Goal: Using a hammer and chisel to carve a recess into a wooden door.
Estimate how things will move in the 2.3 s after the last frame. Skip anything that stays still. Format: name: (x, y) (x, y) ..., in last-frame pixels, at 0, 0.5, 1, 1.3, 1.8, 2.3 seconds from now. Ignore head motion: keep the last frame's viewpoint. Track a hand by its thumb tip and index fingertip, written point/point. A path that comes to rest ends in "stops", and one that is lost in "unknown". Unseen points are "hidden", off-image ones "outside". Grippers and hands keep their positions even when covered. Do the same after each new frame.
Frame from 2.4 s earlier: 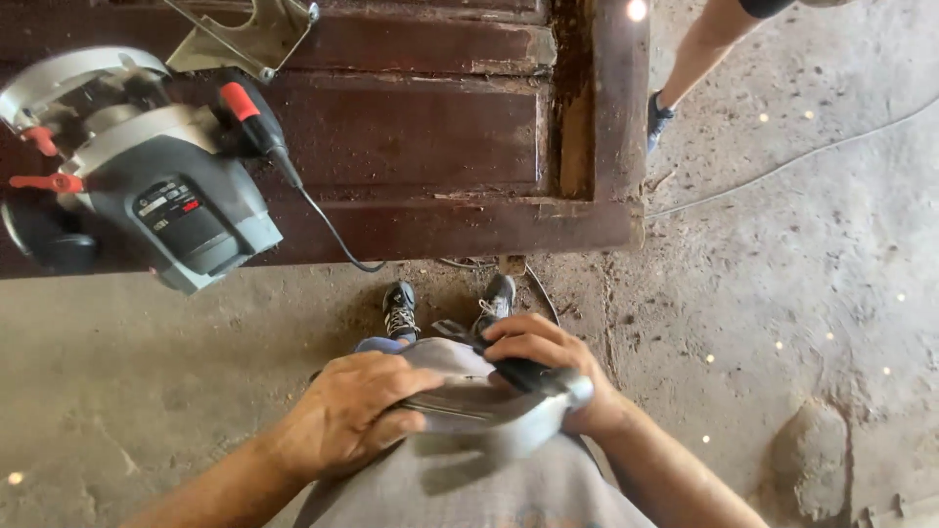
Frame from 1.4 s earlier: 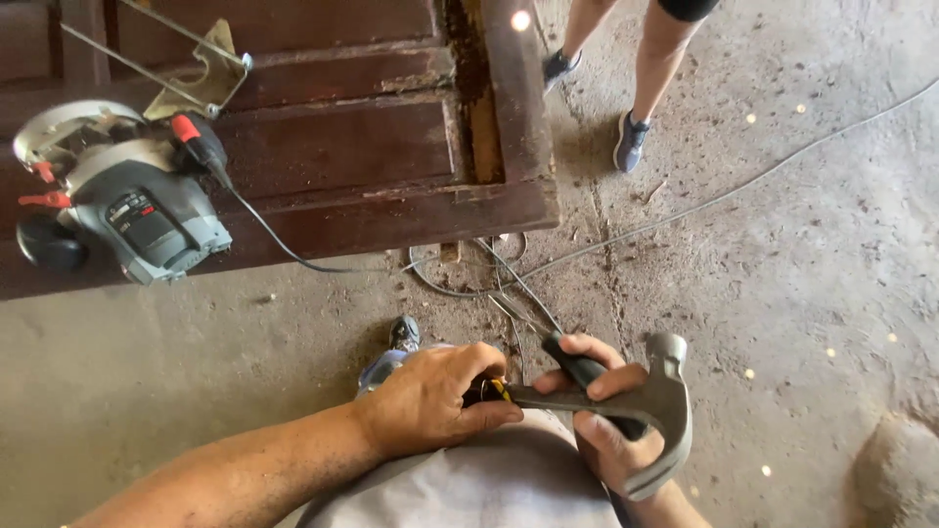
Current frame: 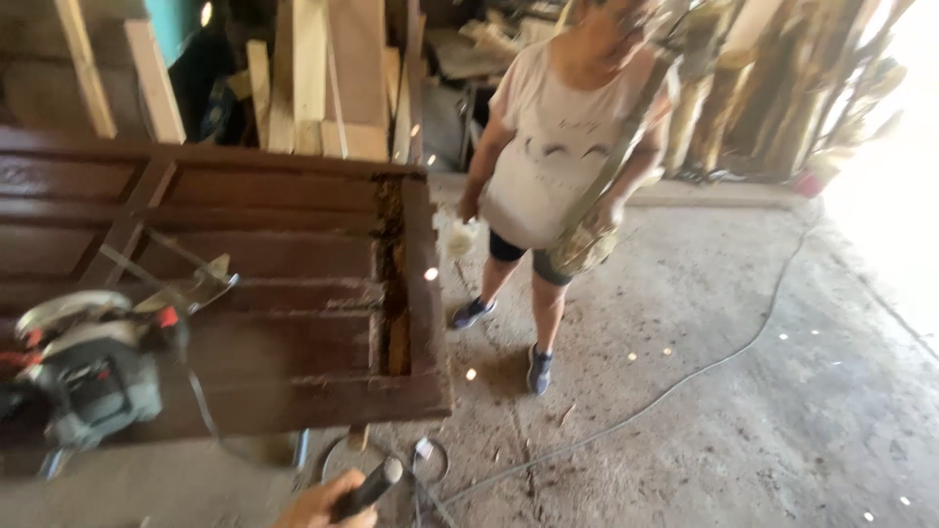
steel claw hammer: hidden outside outside (463, 523) stops
black-handled chisel: (359, 496) (394, 510) (398, 411) (398, 399) (401, 394) (403, 391)
left hand: (377, 504)/(365, 509) (387, 509)/(400, 509) (412, 430)/(413, 414) (409, 411)/(412, 400) (411, 404)/(417, 388) (416, 402)/(418, 388)

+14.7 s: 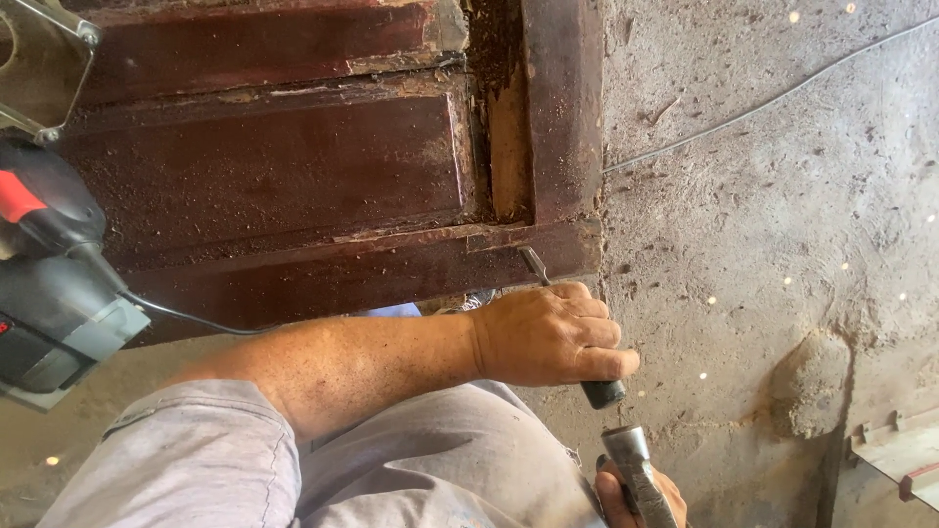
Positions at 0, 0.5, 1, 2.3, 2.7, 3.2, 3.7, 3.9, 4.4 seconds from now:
steel claw hammer: (638, 481) (638, 481) (635, 479) (646, 462) (670, 499) (651, 500) (644, 496) (643, 496) (654, 504)
black-handled chisel: (572, 331) (572, 331) (571, 328) (579, 327) (577, 350) (576, 335) stops
left hand: (615, 352)/(627, 362) (614, 351)/(627, 364) (614, 348)/(625, 359) (617, 345)/(633, 357) (623, 387)/(622, 384) (617, 367)/(619, 362) (613, 361)/(620, 359) (616, 362)/(619, 360) (615, 353)/(627, 356)
right hand: (602, 475)/(601, 480) (602, 475)/(602, 479) (601, 473)/(601, 480) (602, 463)/(612, 495) (623, 489)/(607, 509) (611, 491)/(598, 509) (602, 489)/(596, 502) (600, 488)/(596, 500) (613, 485)/(605, 494)

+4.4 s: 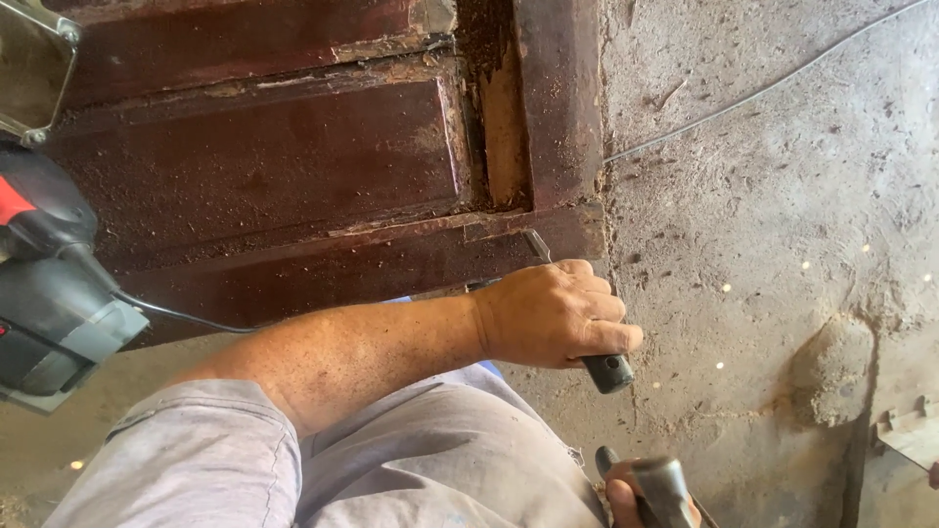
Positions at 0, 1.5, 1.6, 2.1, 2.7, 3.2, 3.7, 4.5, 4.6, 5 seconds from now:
steel claw hammer: (663, 496) (636, 481) (634, 482) (630, 483) (655, 497) (617, 487) (618, 487) (611, 485) (610, 481) (615, 467)
black-handled chisel: (578, 315) (559, 320) (559, 320) (554, 319) (553, 316) (548, 332) (533, 324) (535, 321) stops
left hand: (617, 340)/(629, 342) (606, 348)/(606, 348) (605, 350)/(606, 346) (599, 348)/(602, 346) (598, 350)/(605, 343) (593, 360)/(596, 363) (580, 360)/(581, 351) (580, 352)/(583, 350) stops
right hand: (620, 477)/(613, 486) (599, 477)/(599, 479) (598, 477)/(599, 490) (600, 470)/(615, 491) (604, 477)/(602, 504) (593, 480)/(609, 460) (595, 487)/(598, 495) (581, 483)/(587, 471) (579, 474)/(585, 487) (583, 465)/(589, 475)

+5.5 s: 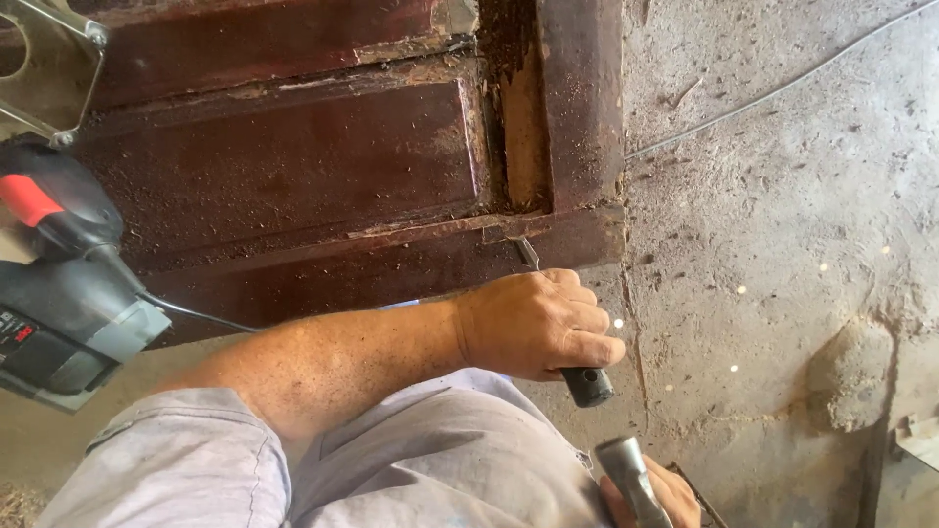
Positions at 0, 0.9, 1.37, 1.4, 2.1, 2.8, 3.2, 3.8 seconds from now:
steel claw hammer: (634, 487) (627, 486) (622, 488) (621, 488) (616, 475) (607, 491) (599, 492) (593, 496)
black-handled chisel: (560, 324) (551, 345) (542, 334) (541, 333) (546, 337) (526, 340) stops
left hand: (606, 358)/(608, 355) (598, 374)/(596, 379) (585, 366)/(586, 368) (584, 367)/(585, 368) (589, 373)/(592, 371) (565, 370)/(568, 373) stops
right hand: (609, 476)/(614, 479) (602, 478)/(611, 470) (599, 478)/(606, 500) (598, 479)/(602, 500) (596, 479)/(603, 508) (583, 481)/(591, 484) (583, 482)/(599, 509) (585, 488)/(583, 496)

